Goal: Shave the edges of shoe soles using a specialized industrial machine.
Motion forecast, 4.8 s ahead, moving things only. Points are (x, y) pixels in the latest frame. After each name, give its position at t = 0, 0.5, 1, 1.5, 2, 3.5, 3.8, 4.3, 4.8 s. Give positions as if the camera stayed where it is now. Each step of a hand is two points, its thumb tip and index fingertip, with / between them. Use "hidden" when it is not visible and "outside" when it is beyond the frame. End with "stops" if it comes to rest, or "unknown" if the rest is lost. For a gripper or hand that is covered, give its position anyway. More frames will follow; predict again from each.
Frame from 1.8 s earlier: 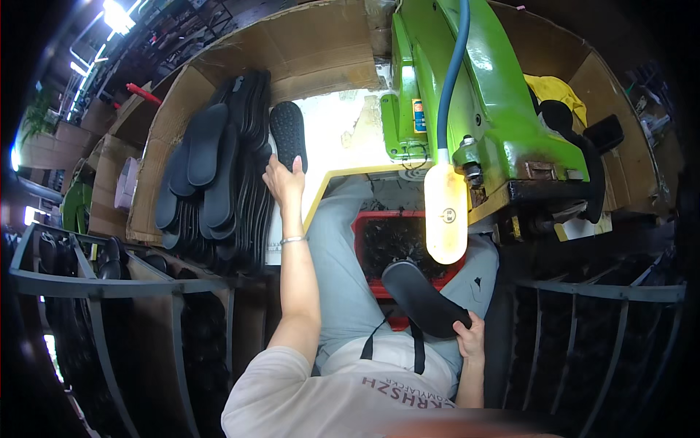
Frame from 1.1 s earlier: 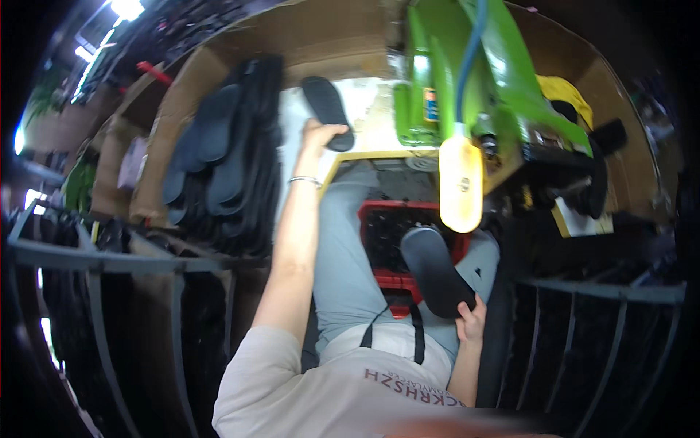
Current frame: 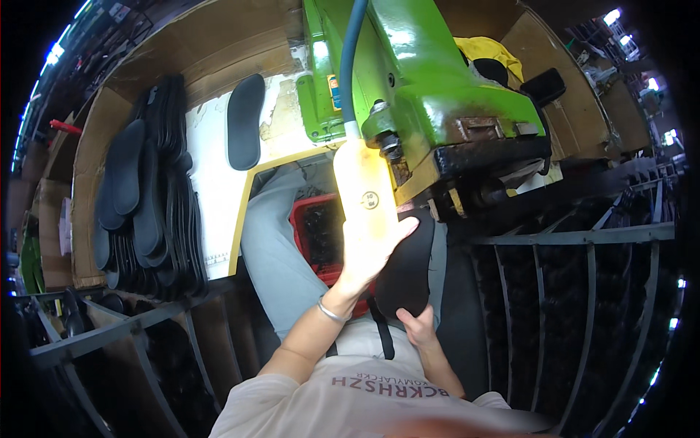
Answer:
black shoe sole: (406, 266) (447, 241) (383, 238) (362, 267) (379, 254) (386, 261) (383, 265) (421, 265) (421, 239)
left hand: (408, 222)/(406, 221) (381, 226)/(376, 231) (329, 231)/(322, 212) (320, 294)/(316, 280) (399, 242)/(388, 230) (392, 237)/(389, 225) (371, 240)/(369, 230) (401, 231)/(400, 227) (366, 236)/(360, 221)
right hand: (399, 312)/(399, 293) (506, 239)/(514, 226) (463, 206)/(471, 185) (401, 226)/(410, 195) (418, 227)/(428, 211) (423, 226)/(429, 213) (398, 226)/(405, 217) (422, 315)/(424, 300) (487, 220)/(487, 209)

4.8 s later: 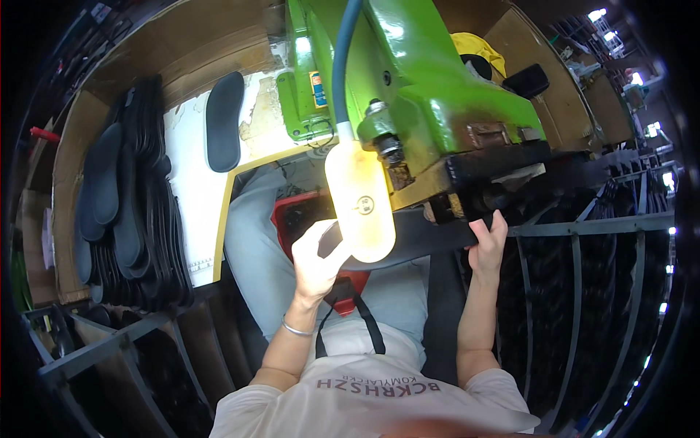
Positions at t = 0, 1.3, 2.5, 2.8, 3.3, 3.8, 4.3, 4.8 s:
black shoe sole: (407, 238) (338, 265) (568, 138) (546, 117) (558, 134) (526, 127) stops
black shoe sole: (105, 173) (105, 173) (105, 173) (105, 173) (105, 173) (105, 173) (333, 270) (386, 261)
left hand: (352, 238)/(344, 222) (294, 277)/(281, 275) (308, 251)/(309, 249) (285, 244)/(286, 242) (122, 227)/(104, 230) (134, 233)/(115, 238) (321, 297)/(293, 242) (394, 221)/(391, 223)
right hand: (473, 217)/(473, 206) (382, 222)/(391, 205) (531, 139)/(531, 137) (504, 111)/(519, 109) (527, 122)/(520, 124) (542, 144)/(530, 139) (394, 273)/(382, 246) (382, 306)/(384, 281)

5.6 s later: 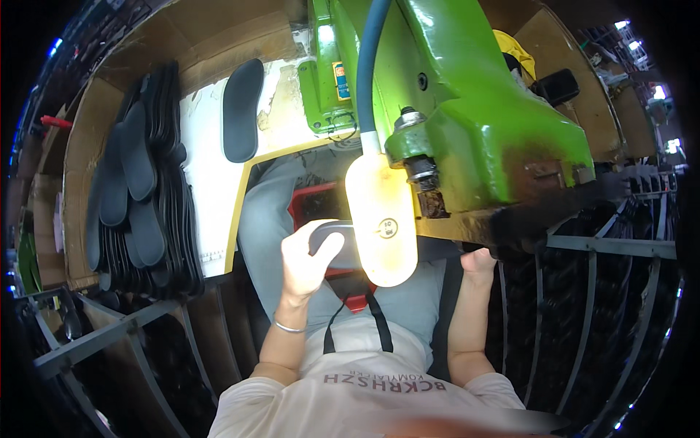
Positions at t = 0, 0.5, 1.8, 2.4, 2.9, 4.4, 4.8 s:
black shoe sole: (381, 245) (361, 271) (363, 243) (389, 276) (291, 235) (239, 106) (239, 106)
black shoe sole: (137, 151) (137, 151) (137, 151) (137, 151) (137, 151) (405, 274) (425, 269)
left hand: (337, 240)/(337, 227) (340, 292)/(339, 273) (318, 233)/(316, 218) (362, 313)/(352, 311) (211, 250)/(195, 234) (406, 243)/(408, 233) (399, 231)/(397, 233)
right hand: (469, 225)/(481, 195) (396, 237)/(408, 209) (461, 218)/(472, 193) (396, 224)/(403, 213) (361, 238)/(355, 224) (393, 302)/(399, 282) (424, 311)/(436, 283)

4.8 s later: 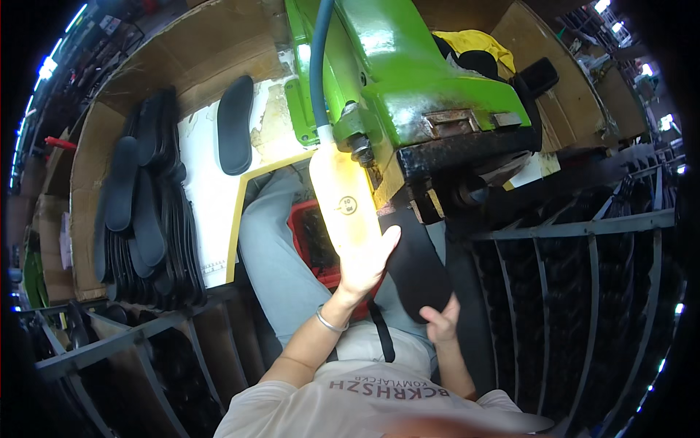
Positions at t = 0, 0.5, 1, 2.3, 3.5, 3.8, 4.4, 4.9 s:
black shoe sole: (415, 263) (410, 233) (340, 256) (420, 239) (360, 278) (323, 275) (207, 127) (224, 127)
black shoe sole: (120, 183) (120, 183) (120, 183) (120, 183) (120, 183) (120, 183) (120, 183) (232, 269)
left hand: (388, 230)/(386, 232) (363, 234)/(360, 220) (295, 272)/(292, 264) (377, 242)/(374, 228) (387, 258)/(379, 238) (349, 258)/(344, 245) (163, 241)/(146, 237) (233, 326)/(208, 308)
right hand: (423, 310)/(432, 281) (482, 220)/(491, 198) (421, 231)/(423, 213) (501, 213)/(500, 196) (402, 226)/(409, 218) (361, 242)/(363, 224) (234, 155)/(245, 145) (257, 216)/(255, 203)

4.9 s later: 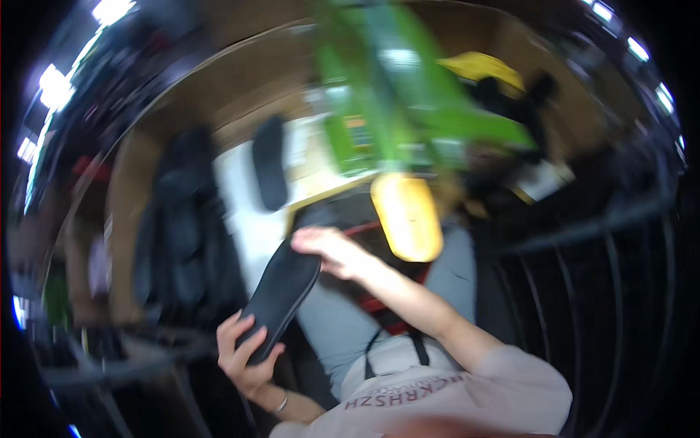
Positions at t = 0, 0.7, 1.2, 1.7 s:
black shoe sole: (278, 298) (429, 276) (471, 253) (396, 258)
left hand: (284, 349)/(260, 333) (432, 245)/(429, 243) (422, 250)/(420, 248) (358, 258)/(356, 249)
right hand: (299, 249)/(294, 237) (420, 322)/(420, 308) (515, 252)/(522, 230) (480, 230)/(475, 210)

